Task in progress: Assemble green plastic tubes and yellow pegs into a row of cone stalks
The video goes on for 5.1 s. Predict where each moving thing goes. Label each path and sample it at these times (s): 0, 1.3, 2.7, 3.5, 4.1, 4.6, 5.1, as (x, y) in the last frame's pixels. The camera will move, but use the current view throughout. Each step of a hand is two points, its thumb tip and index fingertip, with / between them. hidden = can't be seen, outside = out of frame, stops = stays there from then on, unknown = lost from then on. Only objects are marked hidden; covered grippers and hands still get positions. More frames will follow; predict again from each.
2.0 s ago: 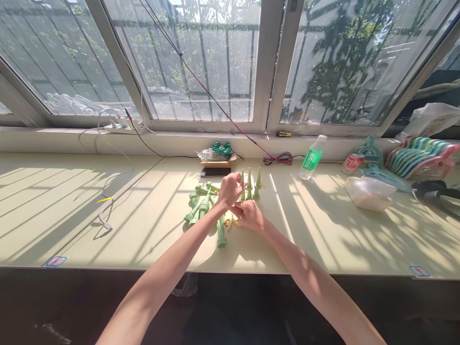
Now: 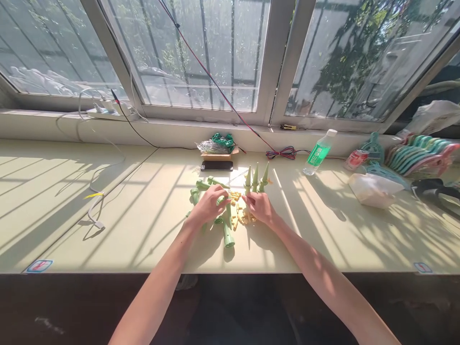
left hand: (230, 200)/(229, 202) (232, 195)/(228, 194) (233, 194)/(231, 194) (234, 194)/(233, 195) (235, 196)/(234, 195) (237, 198)/(237, 197) (234, 194)/(233, 192)
right hand: (243, 197)/(251, 207) (239, 207)/(239, 206) (240, 200)/(242, 200) (241, 198)/(239, 198) (240, 200)/(238, 200) (239, 198)/(241, 202) (238, 199)/(239, 197)

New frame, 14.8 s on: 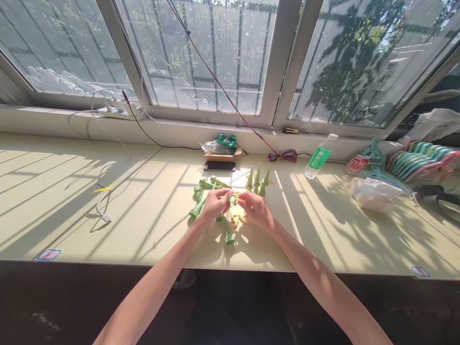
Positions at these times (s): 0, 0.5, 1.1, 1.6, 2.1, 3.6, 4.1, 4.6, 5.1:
green plastic cone tube: (233, 200) (239, 209) (234, 205) (233, 201) (233, 208) (236, 209) (249, 205) (249, 205) hidden
small yellow peg: (236, 196) (241, 197) (237, 195) (237, 195) (238, 197) (240, 197) (251, 197) hidden hidden
right hand: (239, 201)/(238, 202) (243, 195)/(249, 208) (241, 197)/(240, 200) (241, 199)/(237, 202) (240, 199)/(242, 210) (241, 197)/(246, 209) (250, 196)/(259, 204) (245, 209)/(250, 210) (247, 211)/(250, 214)

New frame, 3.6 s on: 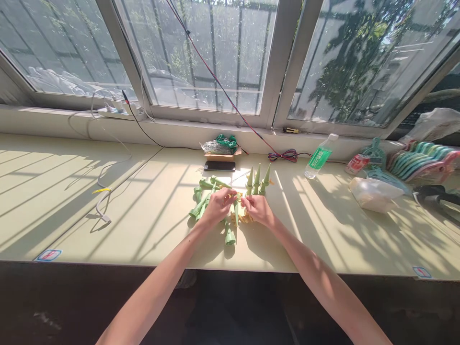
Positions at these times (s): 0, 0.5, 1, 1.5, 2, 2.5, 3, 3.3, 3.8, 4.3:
green plastic cone tube: (236, 209) (249, 205) (250, 205) hidden hidden hidden hidden hidden hidden hidden
small yellow peg: (240, 197) (251, 197) hidden hidden hidden hidden hidden hidden hidden hidden
small yellow peg: hidden hidden hidden (246, 211) (243, 201) (242, 199) (243, 197) stops
left hand: (236, 196)/(239, 195) (236, 200)/(239, 202) (231, 192)/(232, 195) (227, 190)/(228, 193) (238, 200)/(242, 200) (239, 199)/(241, 200) (240, 199)/(241, 202) (237, 197)/(238, 201) (237, 202)/(235, 203) (233, 194)/(235, 195)
right hand: (242, 197)/(246, 210) (250, 196)/(259, 204) (245, 209)/(250, 210) (248, 211)/(250, 214) (244, 203)/(245, 205) (243, 201)/(244, 203) (244, 200)/(244, 201) (246, 199)/(245, 200) stops

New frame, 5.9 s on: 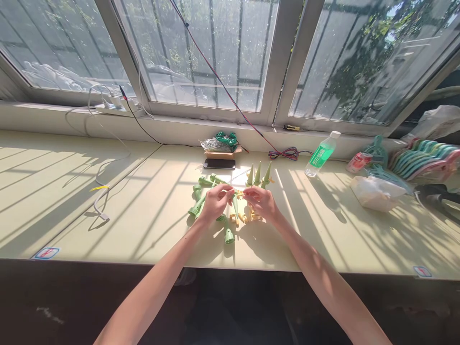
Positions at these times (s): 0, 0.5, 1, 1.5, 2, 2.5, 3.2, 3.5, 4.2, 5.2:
left hand: (236, 191)/(235, 191) (238, 193)/(237, 192) (237, 192)/(235, 191) (239, 194)/(239, 193) (237, 193)/(236, 192) (238, 193)/(236, 192) (240, 195)/(239, 194) (237, 191)/(234, 193) (240, 195)/(239, 195) (242, 197)/(241, 200)
right hand: (243, 197)/(243, 196) (243, 194)/(248, 204) (242, 198)/(242, 197) (244, 193)/(249, 209) (242, 197)/(244, 200) (244, 192)/(245, 202) (243, 193)/(250, 207) (242, 197)/(242, 196) (244, 194)/(251, 207) (242, 195)/(244, 199)

